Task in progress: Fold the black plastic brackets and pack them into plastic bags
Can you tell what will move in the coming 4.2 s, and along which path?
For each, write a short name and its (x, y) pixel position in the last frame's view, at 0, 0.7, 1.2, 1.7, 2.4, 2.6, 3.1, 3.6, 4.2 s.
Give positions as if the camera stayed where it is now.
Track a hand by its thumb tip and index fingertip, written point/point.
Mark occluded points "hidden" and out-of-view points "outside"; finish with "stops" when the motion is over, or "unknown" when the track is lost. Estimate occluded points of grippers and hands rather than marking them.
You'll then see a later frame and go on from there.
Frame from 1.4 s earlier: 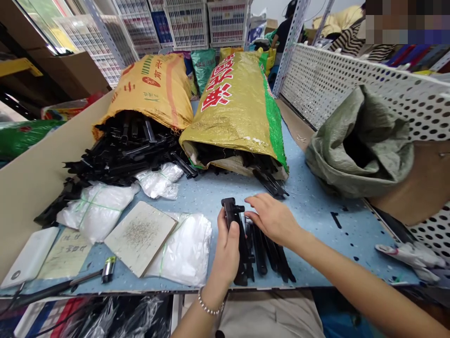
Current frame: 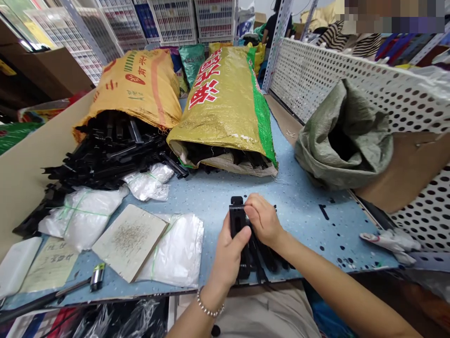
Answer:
black plastic bracket: (240, 235) (227, 250) (238, 237) stops
black plastic bracket: hidden hidden (245, 178) (220, 204) (213, 230) (211, 238) (223, 249) (236, 248) (202, 238)
left hand: (245, 226)/(241, 215) (217, 230)/(209, 219) (221, 229)/(215, 214) (225, 211)/(217, 195) (211, 217)/(219, 217) (211, 230)/(204, 220) (223, 234)/(225, 227) (189, 252)/(186, 254) (180, 251)/(168, 251)
right hand: (247, 206)/(246, 214) (245, 169)/(245, 167) (250, 170)/(253, 168) (223, 192)/(221, 183) (221, 265)/(225, 256) (236, 260)/(237, 260) (274, 231)/(266, 208) (242, 279)/(237, 260) (206, 255)/(204, 256)

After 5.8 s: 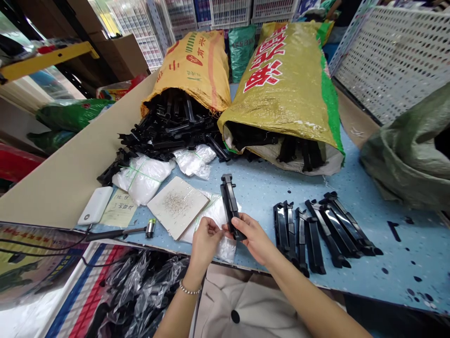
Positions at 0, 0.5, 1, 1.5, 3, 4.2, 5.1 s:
black plastic bracket: (309, 242) (309, 242) (309, 242) (309, 242) (309, 242) (309, 242) (240, 217)
black plastic bracket: (285, 231) (285, 231) (285, 231) (285, 231) (229, 206) (181, 299) hidden
black plastic bracket: (231, 207) (240, 213) (236, 254) (174, 314) hidden hidden hidden
clear plastic bag: (221, 230) (215, 228) (228, 246) (173, 304) hidden hidden hidden
clear plastic bag: hidden hidden hidden (218, 229) (218, 230) (181, 290) hidden
left hand: (224, 233)/(215, 230) (200, 226)/(204, 220) (210, 258)/(225, 229) (175, 332)/(187, 306) (198, 233)/(209, 234) (173, 314)/(190, 287) (224, 232)/(213, 234)
right hand: (233, 220)/(231, 222) (244, 228)/(237, 233) (244, 245)/(232, 270) (278, 243)/(258, 238) (235, 219)/(233, 220) (280, 258)/(271, 246) (239, 221)/(235, 221)

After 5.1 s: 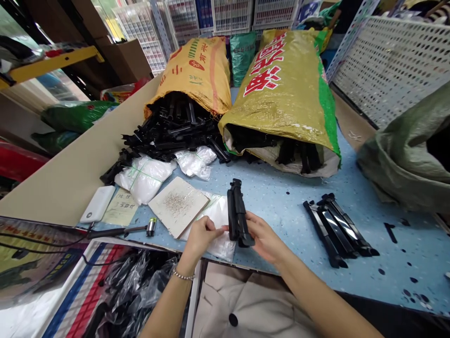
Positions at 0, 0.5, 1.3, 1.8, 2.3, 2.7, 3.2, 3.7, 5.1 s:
black plastic bracket: (349, 225) (349, 225) (349, 225) (349, 225) (349, 225) (349, 225) (349, 225) (349, 225) (294, 222)
black plastic bracket: (329, 233) (329, 233) (329, 233) (320, 221) (290, 228) (256, 236) (263, 238) (231, 236) hidden
black plastic bracket: (238, 214) (236, 214) (184, 294) hidden hidden hidden hidden hidden hidden
clear plastic bag: (219, 228) (216, 229) (179, 275) hidden hidden hidden hidden hidden hidden
clear plastic bag: hidden hidden (220, 225) (220, 225) (219, 225) (222, 225) (220, 226) (230, 234) hidden
left hand: (223, 230)/(212, 232) (193, 229)/(204, 221) (193, 314)/(209, 285) (229, 237)/(227, 237) (222, 233)/(216, 236) (229, 232)/(220, 227) (210, 232)/(217, 216) (239, 282)/(253, 253) (217, 219)/(213, 223)
right hand: (238, 219)/(234, 219) (240, 222)/(235, 222) (251, 269)/(239, 257) (325, 240)/(323, 226) unknown

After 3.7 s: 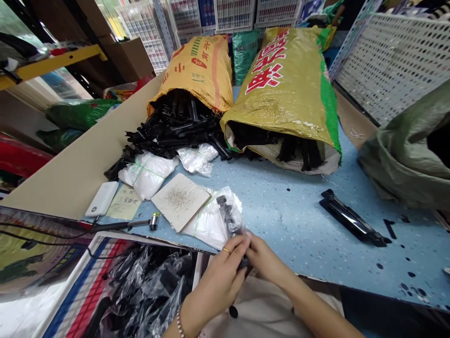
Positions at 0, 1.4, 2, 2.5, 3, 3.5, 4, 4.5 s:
black plastic bracket: (353, 219) (294, 215) (232, 198) (227, 220) (155, 276) hidden hidden hidden
clear plastic bag: hidden (222, 220) (217, 222) (228, 218) (161, 273) hidden hidden hidden
left hand: (240, 272)/(254, 245) (218, 213)/(215, 217) (195, 216)/(207, 208) (234, 257)/(251, 229) (176, 296)/(187, 285) (189, 268)/(186, 254) unknown
right hand: (236, 247)/(235, 247) (299, 221)/(290, 221) (238, 210)/(235, 214) unknown

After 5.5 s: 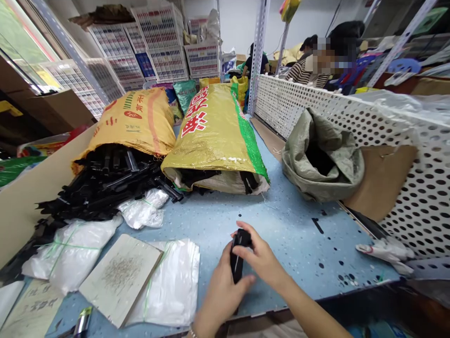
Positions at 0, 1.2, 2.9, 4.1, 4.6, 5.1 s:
black plastic bracket: (238, 256) (249, 264) (263, 278) stops
black plastic bracket: hidden hidden (224, 268) (235, 284) stops
black plastic bracket: hidden hidden hidden (196, 263) (235, 275) (235, 275)
left hand: (251, 273)/(237, 244) (245, 251)/(242, 234) (224, 247)/(218, 231) (201, 247)/(193, 239) (214, 250)/(208, 237) (212, 242)/(206, 227)

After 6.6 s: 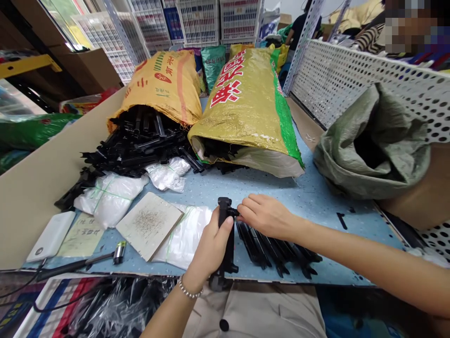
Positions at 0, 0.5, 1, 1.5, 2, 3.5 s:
black plastic bracket: (226, 240) (222, 238) (222, 233) (246, 239) (251, 248) (251, 248)
black plastic bracket: hidden hidden hidden hidden (229, 213) (239, 256)
left hand: (231, 218)/(231, 208) (226, 215)/(226, 211) (221, 215)/(223, 214) (239, 225)/(233, 209) (229, 201)/(232, 203) (246, 242)/(236, 214)
right hand: (239, 219)/(243, 219) (234, 223)/(238, 232) (234, 213)/(238, 220) (222, 157)/(224, 153) (247, 232)/(238, 218) (248, 208)/(249, 222)

